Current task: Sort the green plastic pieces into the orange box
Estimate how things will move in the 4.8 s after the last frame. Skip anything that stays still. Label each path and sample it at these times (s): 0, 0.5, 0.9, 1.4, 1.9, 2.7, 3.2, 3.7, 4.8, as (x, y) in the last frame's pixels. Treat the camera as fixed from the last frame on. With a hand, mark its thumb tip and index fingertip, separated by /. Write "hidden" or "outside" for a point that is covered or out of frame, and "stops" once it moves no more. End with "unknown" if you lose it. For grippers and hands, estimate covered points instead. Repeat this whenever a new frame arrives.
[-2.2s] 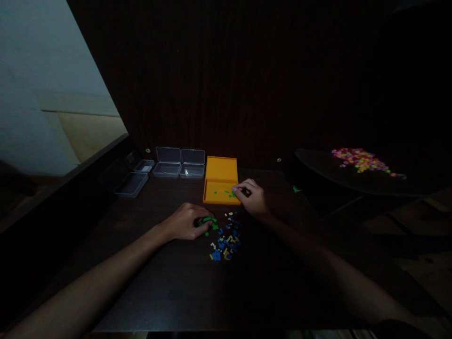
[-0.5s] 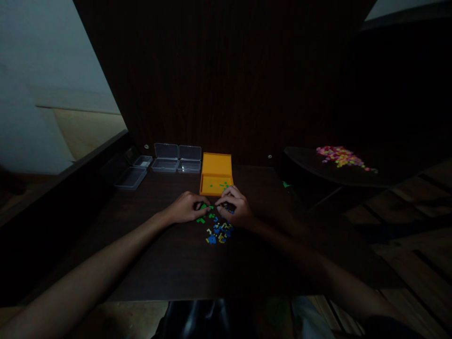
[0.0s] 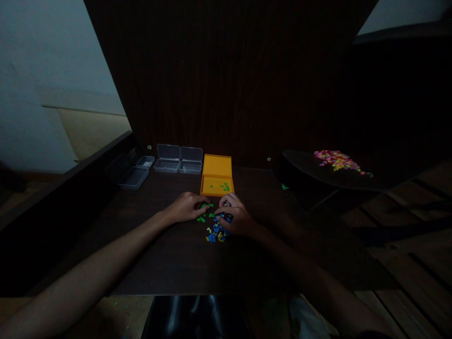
left hand: (209, 208)/(211, 206) (208, 208)/(212, 205) (208, 208)/(212, 208) (209, 210)/(212, 209) (210, 206)/(209, 209) (209, 207)/(211, 208) (208, 205)/(211, 206) (208, 205)/(212, 205) (210, 218)/(216, 203)

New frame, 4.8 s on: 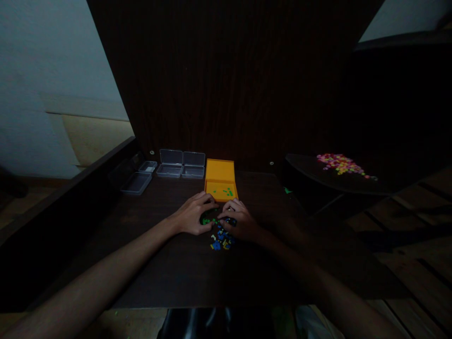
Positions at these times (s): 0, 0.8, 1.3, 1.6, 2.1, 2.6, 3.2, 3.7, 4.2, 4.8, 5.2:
small green plastic piece: hidden hidden hidden hidden hidden (219, 212) (219, 193) (219, 194) (217, 194) hidden hidden
left hand: (214, 224)/(220, 209) (212, 214)/(218, 209) stops
right hand: (221, 221)/(218, 220) (218, 223)/(217, 221) (217, 221)/(217, 221) (216, 222)/(217, 221) (217, 220)/(218, 222) (218, 218)/(219, 220) (219, 192)/(220, 194) (221, 196)/(218, 194) (222, 197)/(219, 196) (219, 211)/(214, 209) (219, 210)/(216, 211)

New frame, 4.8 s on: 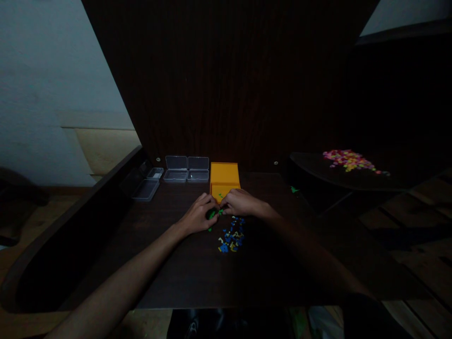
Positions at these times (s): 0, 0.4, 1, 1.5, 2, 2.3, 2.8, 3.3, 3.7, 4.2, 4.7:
small green plastic piece: (220, 213) (220, 213) (226, 193) (225, 194) (218, 197) (217, 196) (228, 190) stops
left hand: (218, 215)/(221, 212) (218, 215)/(221, 214) (220, 215)/(223, 213) (221, 214)/(223, 215) (215, 198)/(217, 197) (213, 196)/(215, 195) (203, 191)/(206, 190) (204, 192)/(207, 192) (205, 198)/(209, 200) (202, 201)/(206, 202) (205, 208)/(210, 210)
right hand: (225, 214)/(220, 212) (225, 213)/(222, 213) (229, 193)/(227, 193) (228, 195)/(224, 192) (220, 201)/(216, 198) (221, 198)/(218, 197) (229, 191)/(227, 189) (233, 189)/(230, 188) (222, 201)/(219, 202) (246, 202)/(243, 205) (243, 207)/(240, 211)

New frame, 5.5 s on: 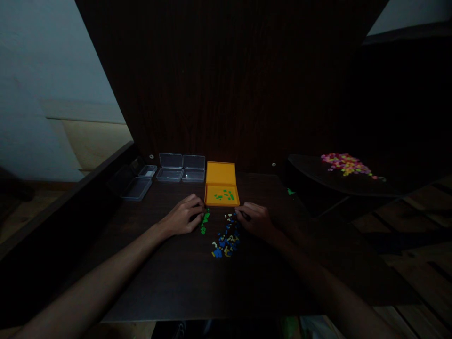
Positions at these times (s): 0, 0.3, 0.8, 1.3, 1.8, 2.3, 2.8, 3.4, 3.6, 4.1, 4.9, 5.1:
right hand: (237, 211)/(235, 213) (228, 225)/(222, 216) (223, 230)/(213, 221) (222, 230)/(213, 217) (223, 227)/(215, 216) (226, 224)/(218, 216) (225, 220)/(218, 214) (219, 218)/(213, 217) (218, 218)/(214, 219) (217, 222)/(213, 220) (218, 221)/(215, 222) (219, 220)/(217, 221)

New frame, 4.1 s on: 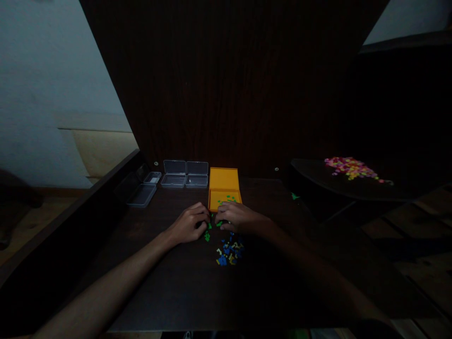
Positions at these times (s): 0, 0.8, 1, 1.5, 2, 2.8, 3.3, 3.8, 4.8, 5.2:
small green plastic piece: (220, 223) (218, 223) (219, 222) (221, 222) (221, 222) (223, 225) (233, 203) hidden hidden hidden
small green plastic piece: hidden hidden hidden hidden hidden (217, 222) (217, 221) (217, 221) (226, 198) (225, 200)
left hand: (206, 222)/(210, 227) (206, 222)/(210, 228) (206, 222)/(210, 228) (209, 227)/(216, 224) (216, 241)/(223, 226) (215, 229)/(217, 229) (215, 229)/(217, 229) (213, 227)/(218, 228) (204, 221)/(213, 221) (205, 221)/(212, 222)
right hand: (222, 229)/(217, 226) (222, 228)/(219, 228) (224, 226)/(221, 227) (224, 226)/(220, 224) (226, 221)/(225, 223) (227, 223)/(226, 225) (235, 204)/(234, 205) (227, 208)/(224, 209) (229, 200)/(228, 200) (228, 199)/(227, 197)

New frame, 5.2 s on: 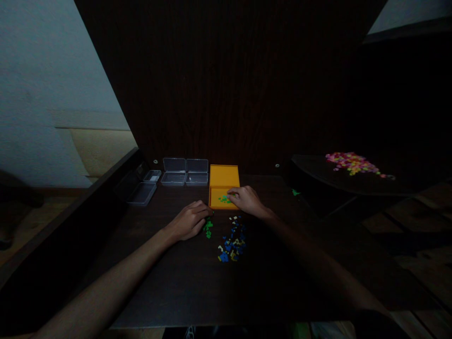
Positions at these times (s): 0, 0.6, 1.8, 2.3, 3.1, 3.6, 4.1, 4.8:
left hand: (206, 218)/(213, 219) (204, 218)/(216, 210) (208, 217)/(216, 209) (209, 218)/(215, 211) stops
right hand: (229, 196)/(227, 194) (229, 199)/(224, 196) (223, 217)/(219, 217) (216, 217)/(212, 216) stops

